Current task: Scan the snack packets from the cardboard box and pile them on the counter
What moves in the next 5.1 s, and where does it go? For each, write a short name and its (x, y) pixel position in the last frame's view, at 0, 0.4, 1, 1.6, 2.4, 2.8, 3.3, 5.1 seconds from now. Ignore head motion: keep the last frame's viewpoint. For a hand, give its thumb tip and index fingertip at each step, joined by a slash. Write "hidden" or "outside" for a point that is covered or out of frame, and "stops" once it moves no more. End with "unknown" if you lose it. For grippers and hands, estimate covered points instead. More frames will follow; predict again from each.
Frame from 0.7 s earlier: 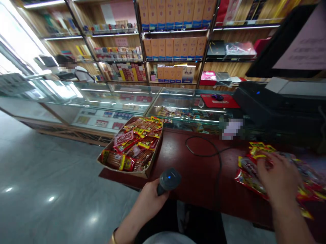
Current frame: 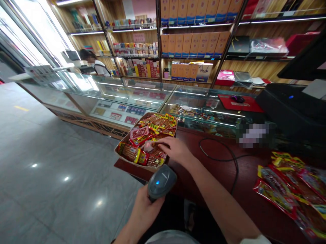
dark handheld barcode scanner: (162, 182) (179, 181) (184, 185) (189, 185) (191, 182) (188, 179) stops
small clear snack packet: (151, 145) (199, 170) (204, 172) (226, 174) (222, 171) (219, 169) (220, 170) hidden
left hand: (163, 192)/(166, 194) (178, 192)/(181, 194) (181, 196)/(185, 194) (185, 197)/(190, 197) (188, 193)/(192, 192) (189, 190)/(190, 190) (190, 190)/(191, 189) (186, 193)/(191, 191)
right hand: (162, 147)/(158, 145) (205, 176)/(200, 169) (210, 175)/(208, 173) (217, 174)/(224, 164) (222, 171)/(220, 170) (219, 173)/(216, 171) (222, 177)/(216, 171) unknown

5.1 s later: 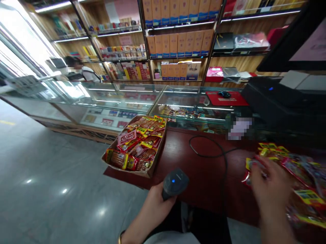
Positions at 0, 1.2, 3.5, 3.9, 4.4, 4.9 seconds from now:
dark handheld barcode scanner: (175, 184) (174, 183) (168, 183) (158, 187) (160, 189) (170, 185)
yellow-ended spicy stick packet: hidden (195, 164) hidden hidden hidden outside
small clear snack packet: hidden hidden hidden hidden (138, 149) (192, 179)
left hand: (173, 196)/(179, 193) (173, 194)/(175, 194) (167, 195)/(172, 192) (156, 200)/(161, 197) (159, 203)/(163, 203) (169, 197)/(172, 200)

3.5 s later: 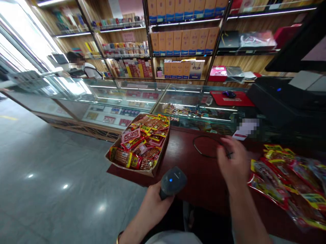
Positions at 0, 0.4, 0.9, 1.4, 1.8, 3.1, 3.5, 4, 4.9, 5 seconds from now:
dark handheld barcode scanner: (173, 182) (163, 187) (165, 188) (175, 185) (177, 185) (193, 187) (193, 188) (192, 188) (163, 196) (162, 195)
small clear snack packet: hidden hidden (142, 147) (196, 178) (198, 180) hidden outside hidden hidden hidden
left hand: (172, 195)/(177, 191) (161, 200)/(167, 196) (165, 203)/(169, 203) (174, 196)/(177, 199) (176, 198)/(180, 195) (189, 198)/(193, 198) (191, 200)/(194, 199) (188, 200)/(193, 200) (156, 213)/(162, 212) (156, 213)/(162, 211)
right hand: (202, 144)/(199, 138) (138, 152)/(141, 145) (146, 145)/(145, 143) (213, 186)/(203, 184) (202, 184)/(201, 172) unknown

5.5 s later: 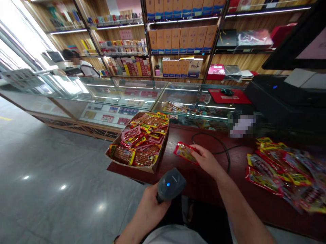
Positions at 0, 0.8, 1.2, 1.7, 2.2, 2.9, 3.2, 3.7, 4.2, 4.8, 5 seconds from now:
dark handheld barcode scanner: (171, 185) (188, 187) (188, 187) (196, 187) (193, 186) (174, 195) (167, 194) (180, 187) (184, 184) (186, 181) (187, 181)
small red snack packet: (186, 152) (209, 165) (207, 163) (246, 174) (293, 201) (291, 203) stops
yellow-ended spicy stick packet: (146, 157) (146, 157) (146, 157) (146, 157) (146, 157) (146, 157) (142, 160) (199, 157) (199, 167) (203, 163) (204, 163)
left hand: (166, 200)/(173, 197) (179, 201)/(188, 199) (180, 202)/(189, 198) (190, 198)/(196, 198) (186, 199)/(193, 197) (169, 208)/(173, 209) (164, 206)/(168, 207) (174, 200)/(181, 198) (179, 198)/(185, 195) (183, 194)/(188, 192) (184, 193)/(188, 192)
right hand: (189, 152)/(185, 148) (213, 160)/(213, 153) (213, 159)/(212, 153) (260, 174)/(262, 167) (306, 190)/outside (150, 156)/(150, 150) (144, 158)/(143, 156) (204, 160)/(201, 158) (211, 174)/(212, 164) (212, 171)/(210, 166) (211, 170)/(209, 166)

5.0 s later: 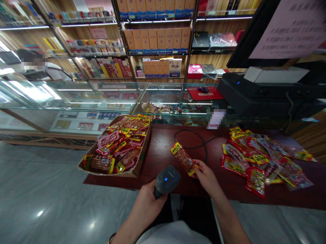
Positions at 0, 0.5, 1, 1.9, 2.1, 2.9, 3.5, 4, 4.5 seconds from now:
dark handheld barcode scanner: (167, 181) (168, 181) (173, 180) (172, 181) (170, 184) (142, 196) (167, 185) (163, 179) (164, 179)
yellow-ended spicy stick packet: (185, 159) (185, 160) (201, 155) (273, 166) hidden hidden (267, 165) stops
yellow-ended spicy stick packet: (127, 161) (127, 161) (127, 161) (127, 161) (127, 161) (124, 161) (190, 153) (192, 157) hidden
left hand: (164, 194)/(169, 191) (166, 193)/(170, 191) (169, 192)/(174, 190) (168, 194)/(173, 189) (165, 197)/(171, 193) (140, 209)/(143, 210) (160, 200)/(166, 198) (163, 190)/(166, 188) (165, 190)/(167, 189)
right hand: (191, 166)/(190, 162) (193, 166)/(190, 161) (211, 164)/(209, 160) (267, 171)/(276, 172) (252, 163)/(259, 155) (124, 156)/(125, 158) (190, 156)/(192, 154) (189, 161)/(191, 158) unknown

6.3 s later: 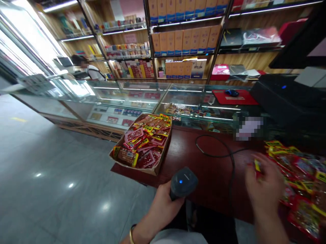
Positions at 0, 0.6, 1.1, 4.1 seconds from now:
dark handheld barcode scanner: (183, 183) (163, 193) (165, 196) hidden
small red snack packet: hidden (144, 151) (153, 143) hidden
left hand: (183, 196)/(188, 192) (165, 207)/(165, 210) (167, 210)/(167, 215) unknown
right hand: (229, 160)/(226, 152) (146, 163)/(145, 151) (161, 146)/(161, 145) (178, 154)/(173, 148)

